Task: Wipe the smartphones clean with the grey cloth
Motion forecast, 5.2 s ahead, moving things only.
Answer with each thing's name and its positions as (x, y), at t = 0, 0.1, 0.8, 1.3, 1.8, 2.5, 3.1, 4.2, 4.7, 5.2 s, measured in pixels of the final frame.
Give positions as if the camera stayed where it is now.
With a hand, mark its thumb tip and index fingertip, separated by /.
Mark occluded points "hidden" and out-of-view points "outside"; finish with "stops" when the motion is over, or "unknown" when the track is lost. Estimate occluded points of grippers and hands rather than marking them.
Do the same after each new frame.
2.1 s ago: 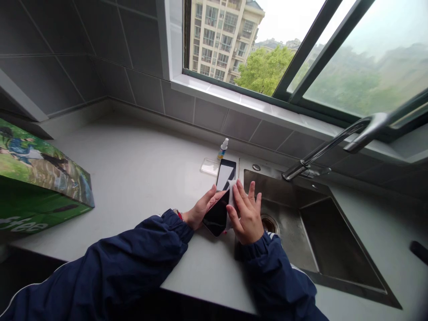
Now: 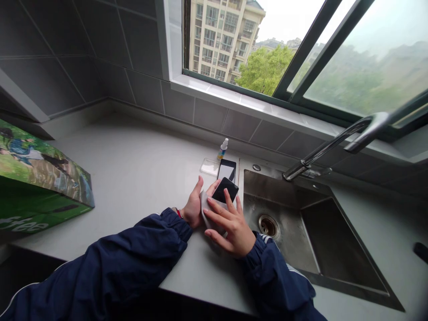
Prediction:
grey cloth: (207, 210) (213, 207) (211, 212) (210, 212) (215, 208) (219, 207) (223, 197) (223, 197) (218, 204) (230, 194)
left hand: (201, 177)/(223, 182) (203, 177)/(228, 184) (201, 176)/(223, 181) (200, 176)/(224, 181) (203, 177)/(227, 182) (205, 178)/(231, 183) (204, 177)/(228, 183) (205, 177)/(230, 183) (205, 177)/(229, 183) (206, 178)/(232, 185)
right hand: (209, 230)/(204, 210) (217, 218)/(213, 201) (212, 228)/(206, 215) (212, 232)/(204, 220) (218, 218)/(217, 196) (220, 215)/(224, 191) (216, 220)/(213, 201) (223, 212)/(218, 202) (215, 227)/(208, 216) (229, 207)/(225, 195)

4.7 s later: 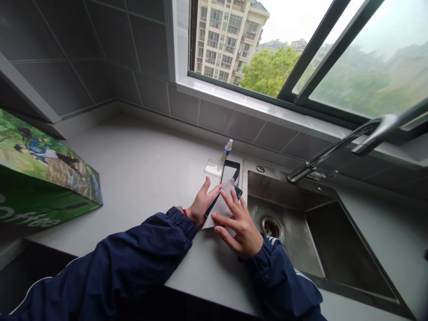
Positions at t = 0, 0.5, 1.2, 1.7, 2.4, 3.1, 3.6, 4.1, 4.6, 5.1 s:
grey cloth: (222, 204) (234, 194) (221, 203) (225, 198) (214, 203) (216, 203) (222, 202) (215, 204) (215, 203) (230, 193)
right hand: (219, 227)/(212, 216) (233, 208)/(229, 195) (222, 225)/(211, 217) (225, 217)/(221, 198) (208, 237)/(203, 217) (210, 236)/(206, 209) (221, 225)/(211, 218) (212, 233)/(205, 213) (211, 233)/(203, 217) (233, 208)/(228, 193)

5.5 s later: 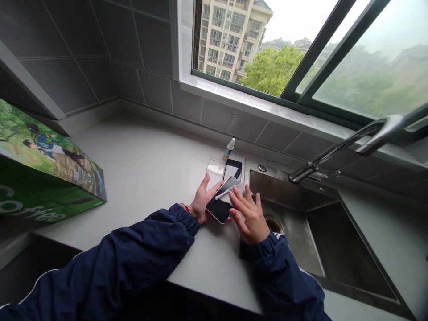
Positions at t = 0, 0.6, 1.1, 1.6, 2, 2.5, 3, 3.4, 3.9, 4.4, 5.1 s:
white-edged smartphone: (224, 200) (224, 197) (227, 201) (208, 176) (211, 166) stops
large black smartphone: (233, 170) (233, 170) (233, 170) (233, 170) (233, 170) (233, 170) (233, 170) (233, 170) (233, 170) (233, 170) (235, 180)
grey cloth: (231, 193) (231, 193) (241, 190) (246, 197) (247, 199) (246, 201) (248, 202) (248, 207) (249, 192) (245, 195) (241, 200)
left hand: (209, 174)/(233, 180) (211, 174)/(232, 178) (223, 192)/(236, 181) (204, 167)/(216, 163) (210, 154)/(216, 157) (213, 149)/(212, 152) (219, 162)/(210, 153) (235, 193)/(241, 182) (229, 188)/(234, 185) (228, 186)/(230, 184) (230, 189)/(233, 187)
right hand: (233, 210)/(229, 192) (231, 211)/(224, 196) (246, 200)/(247, 186) (253, 196)/(250, 190) (252, 199)/(247, 193) (251, 200)/(245, 194) (253, 199)/(246, 194) (255, 197)/(249, 192) (244, 189)/(248, 184) (231, 184)/(245, 176) (237, 180)/(238, 187)

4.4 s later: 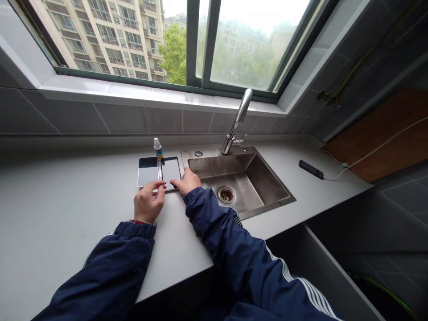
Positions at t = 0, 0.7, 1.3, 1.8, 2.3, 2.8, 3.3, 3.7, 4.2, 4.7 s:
large black smartphone: (171, 173) (174, 176) (175, 187) (168, 193) (169, 196) (174, 200) (173, 200) (171, 198) (172, 199) (177, 204)
grey cloth: (188, 185) (187, 190) (191, 209) (186, 212) (198, 180) (182, 185) (173, 191) (180, 192) (178, 194) (185, 187)
left hand: (163, 187)/(166, 183) (166, 189)/(169, 185) (160, 185)/(174, 179) (157, 185)/(175, 180) (157, 186)/(177, 184) (162, 187)/(180, 186) (164, 188)/(180, 188) (167, 192)/(178, 190) (166, 194)/(181, 192) (167, 190)/(185, 188)
right hand: (171, 181)/(184, 168) (176, 175)/(180, 180) (181, 189)/(185, 194) (173, 199)/(178, 202) (200, 177)/(201, 172) (182, 191)/(178, 181) (179, 199)/(171, 193) (189, 184)/(187, 185) (181, 191)/(184, 199) (190, 180)/(187, 186)

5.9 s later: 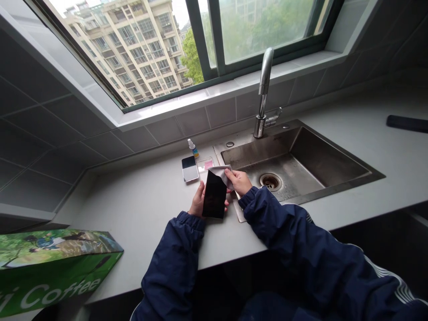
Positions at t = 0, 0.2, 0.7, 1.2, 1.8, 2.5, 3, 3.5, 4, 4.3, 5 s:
large black smartphone: (215, 193) (214, 193) (215, 192) (211, 190) (217, 195) (216, 194) (211, 190) (207, 188) (213, 196) (212, 195) (210, 191)
grey cloth: (221, 173) (218, 176) (222, 171) (234, 161) (217, 172) (209, 180) (205, 195) (220, 170) (215, 176) (207, 179) (204, 208)
left hand: (203, 181)/(224, 183) (202, 180)/(222, 180) (199, 180)/(220, 177) (193, 179)/(217, 178) (203, 181)/(221, 177) (201, 181)/(218, 177) (190, 181)/(208, 174) (185, 180)/(210, 175) (195, 179)/(219, 178) (196, 180)/(215, 177) (190, 182)/(213, 176)
right hand: (224, 170)/(223, 179) (221, 174)/(221, 178) (224, 169)/(224, 179) (231, 165)/(227, 168) (219, 179)/(215, 173) (213, 189)/(211, 190) (210, 202)/(213, 207) (228, 169)/(223, 165) (219, 181)/(212, 174) (214, 191)/(207, 182) (214, 229)/(205, 210)

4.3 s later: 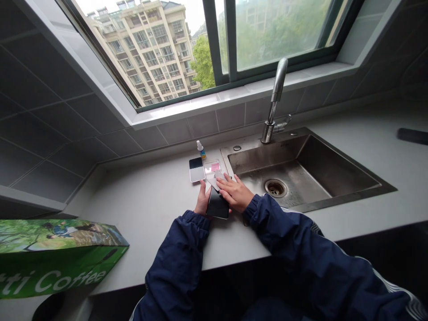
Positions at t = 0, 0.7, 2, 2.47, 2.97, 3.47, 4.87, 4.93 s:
large black smartphone: (219, 197) (217, 192) (216, 194) (206, 187) (211, 189) stops
grey cloth: (215, 181) (211, 209) (206, 172) (202, 181) (208, 172) (201, 179) (206, 180) (203, 187)
left hand: (204, 181)/(222, 179) (198, 182)/(221, 178) (199, 180)/(213, 172) (189, 181)/(208, 171) (194, 179)/(209, 169) (195, 181)/(210, 171) stops
right hand: (221, 192)/(214, 184) (221, 230)/(212, 210) (209, 190)/(204, 173) (209, 200)/(202, 186) (209, 195)/(206, 175) (205, 199)/(197, 185) (207, 198)/(202, 184) (206, 201)/(200, 189)

